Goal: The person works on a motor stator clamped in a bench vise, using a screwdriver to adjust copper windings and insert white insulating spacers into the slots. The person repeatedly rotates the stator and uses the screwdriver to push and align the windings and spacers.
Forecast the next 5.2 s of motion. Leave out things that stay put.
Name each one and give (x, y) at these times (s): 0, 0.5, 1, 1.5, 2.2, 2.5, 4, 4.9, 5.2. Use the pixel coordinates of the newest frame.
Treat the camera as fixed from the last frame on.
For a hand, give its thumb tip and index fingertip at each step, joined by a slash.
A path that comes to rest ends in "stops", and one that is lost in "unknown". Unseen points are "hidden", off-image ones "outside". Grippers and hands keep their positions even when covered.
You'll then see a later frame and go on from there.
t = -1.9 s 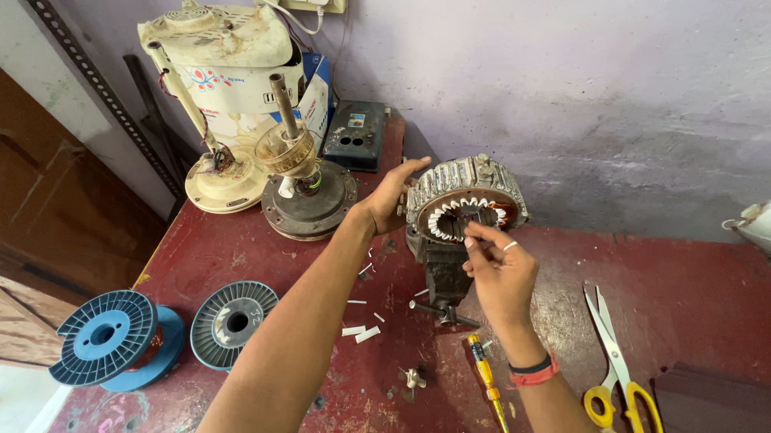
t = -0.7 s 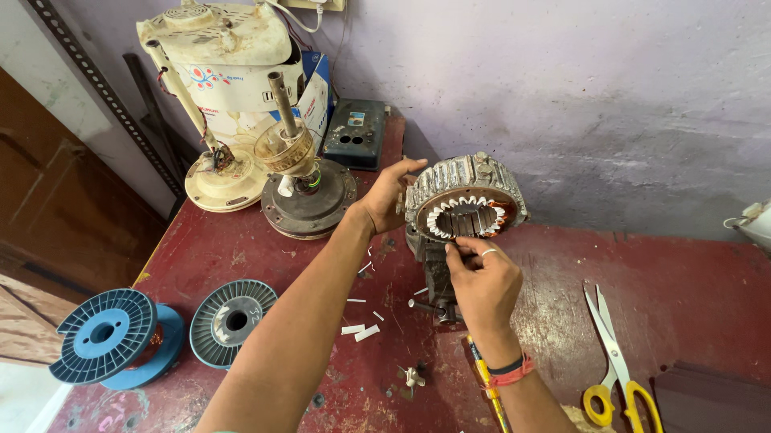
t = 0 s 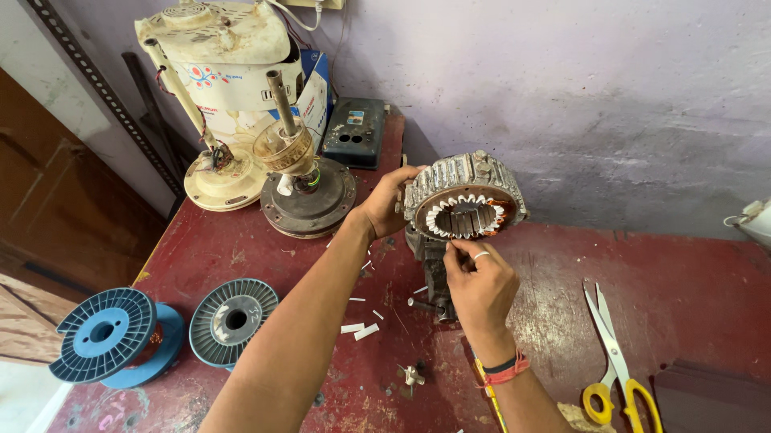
left hand: (422, 167)/(442, 180) (420, 173)/(441, 181) (420, 175)/(441, 183) (417, 169)/(442, 181) (420, 173)/(444, 184) (419, 175)/(441, 185) (434, 176)/(451, 189) (433, 181)/(447, 186) (434, 183)/(448, 187)
right hand: (450, 247)/(456, 242) (443, 255)/(457, 252) (453, 247)/(455, 246) (469, 240)/(467, 240) (457, 237)/(460, 241) (454, 238)/(458, 242) (472, 235)/(468, 235) (471, 242)/(473, 242) (472, 245)/(471, 251)

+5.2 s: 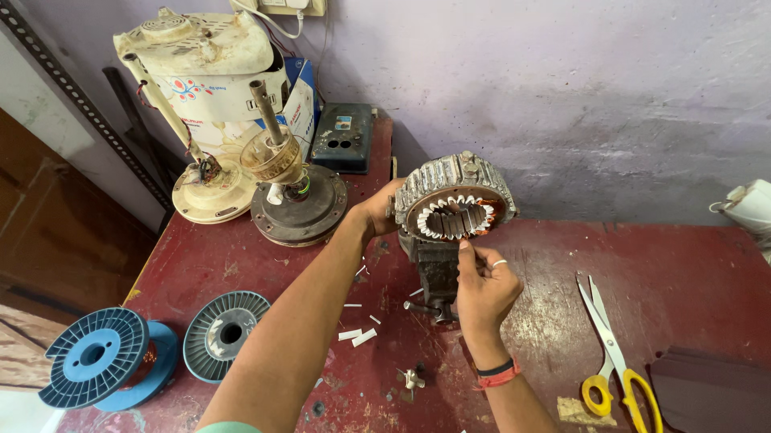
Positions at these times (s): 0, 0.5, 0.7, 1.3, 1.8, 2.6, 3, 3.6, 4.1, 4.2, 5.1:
left hand: (424, 184)/(438, 188) (421, 187)/(437, 192) (408, 184)/(424, 189) (458, 237)/(443, 203) (452, 235)/(441, 210) (450, 234)/(440, 205) (452, 240)/(440, 205) (453, 240)/(443, 208) (451, 244)/(443, 204) stops
right hand: (465, 245)/(464, 251) (467, 250)/(467, 261) (471, 250)/(498, 241) (466, 237)/(462, 201) (465, 237)/(462, 209) (476, 244)/(472, 201) (487, 247)/(483, 200) (469, 251)/(475, 246) (463, 246)/(473, 248) (463, 246)/(472, 248) (465, 249)/(471, 259)

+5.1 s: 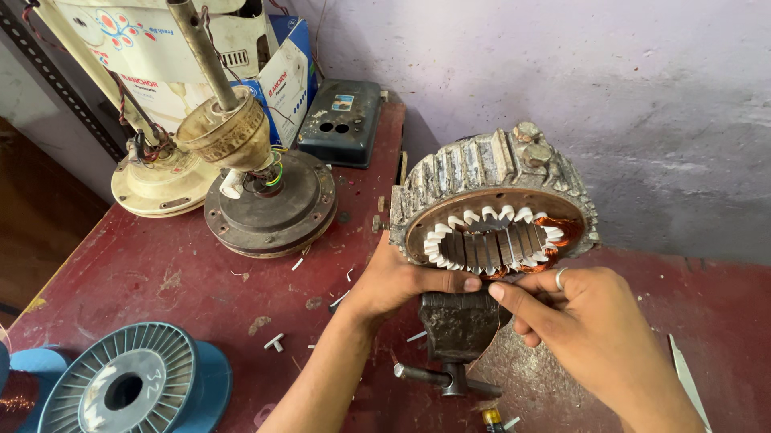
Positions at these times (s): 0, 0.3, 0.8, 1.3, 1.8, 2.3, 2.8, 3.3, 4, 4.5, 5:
yellow-handled screwdriver: (494, 422) (494, 422) (494, 422) (494, 422) (494, 422) (494, 422) (494, 422) (494, 422) (494, 422) (494, 422) outside
left hand: (474, 286)/(469, 227) (476, 286)/(470, 230) (474, 287)/(469, 226) (471, 284)/(469, 220) (469, 286)/(468, 223) (467, 281)/(468, 227) (464, 283)/(465, 230) (459, 281)/(464, 232) (466, 281)/(467, 225) (475, 291)/(475, 228) (472, 288)/(471, 226)
right hand: (501, 294)/(507, 310) (497, 291)/(501, 304) (494, 306)/(521, 334) (552, 284)/(563, 185) (499, 278)/(493, 227) (499, 277)/(492, 233) (499, 278)/(490, 238) (497, 276)/(495, 232) (499, 277)/(492, 234) (507, 293)/(512, 229) outside/(550, 431)

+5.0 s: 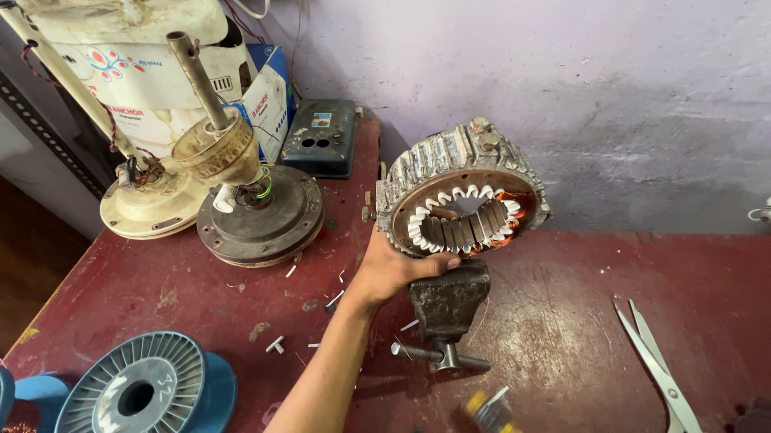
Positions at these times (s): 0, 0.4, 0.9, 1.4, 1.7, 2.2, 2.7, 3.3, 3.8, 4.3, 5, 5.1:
yellow-handled screwdriver: (492, 413) (653, 342) (621, 327) (569, 359) (544, 361) (491, 364) (486, 358) (485, 368) (483, 355) (471, 379) (481, 355) (483, 351)
right hand: (534, 423)/(539, 398) (601, 319)/(626, 306) (551, 293)/(573, 284) (496, 302)/(515, 298) (480, 302)/(497, 302) (456, 293)/(468, 299) (446, 278)/(461, 282) (448, 288)/(466, 304) (446, 270)/(461, 283) (449, 297)/(460, 322) (448, 276)/(463, 287) (454, 274)/(469, 287)

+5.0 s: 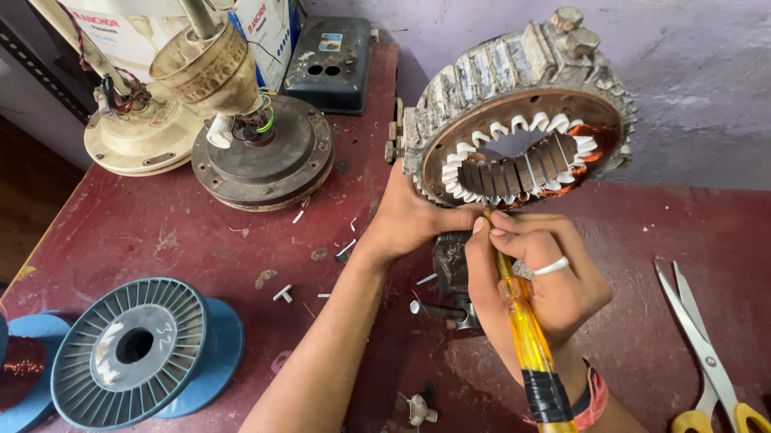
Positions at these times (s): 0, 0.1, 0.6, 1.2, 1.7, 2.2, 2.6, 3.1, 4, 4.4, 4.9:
yellow-handled screwdriver: (522, 319) (523, 314) (687, 325) (676, 265) (644, 298) (661, 321) (615, 324) (648, 331) (640, 325) (661, 318) (638, 322)
left hand: (485, 218)/(476, 158) (483, 218)/(475, 158) (489, 216)/(482, 153) (489, 219)/(482, 159) (487, 219)/(480, 163) (482, 215)/(479, 157) (480, 214)/(480, 172) (491, 217)/(485, 157) (492, 220)/(487, 163) (491, 219)/(486, 171) (492, 218)/(488, 172)
right hand: (486, 227)/(506, 241) (492, 225)/(511, 241) (526, 238)/(541, 227) (566, 222)/(592, 237) (538, 239)/(562, 249) (529, 251)/(560, 246) (528, 260)/(552, 257) (543, 265)/(579, 263) (556, 272)/(590, 269) (553, 262)/(588, 257) (523, 263)/(555, 241)

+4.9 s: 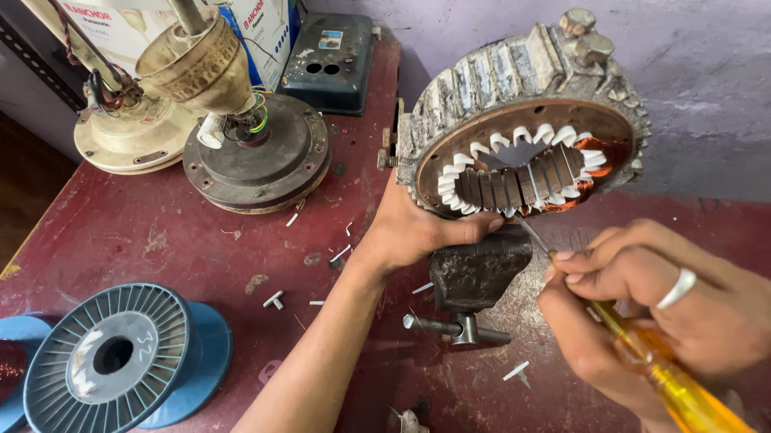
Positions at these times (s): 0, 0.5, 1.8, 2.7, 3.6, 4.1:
yellow-handled screwdriver: (651, 358) (627, 381) (572, 346) hidden (580, 21) (582, 15)
left hand: (491, 230)/(489, 182) (492, 233)/(486, 174) (497, 234)/(493, 172) (493, 229)/(488, 159) (496, 225)/(490, 147) (502, 225)/(493, 158)
right hand: (524, 285)/(559, 264) (534, 322)/(565, 288) (524, 249)/(542, 262) (683, 176)/(703, 162) (531, 161)/(540, 141) (517, 163)/(526, 146)

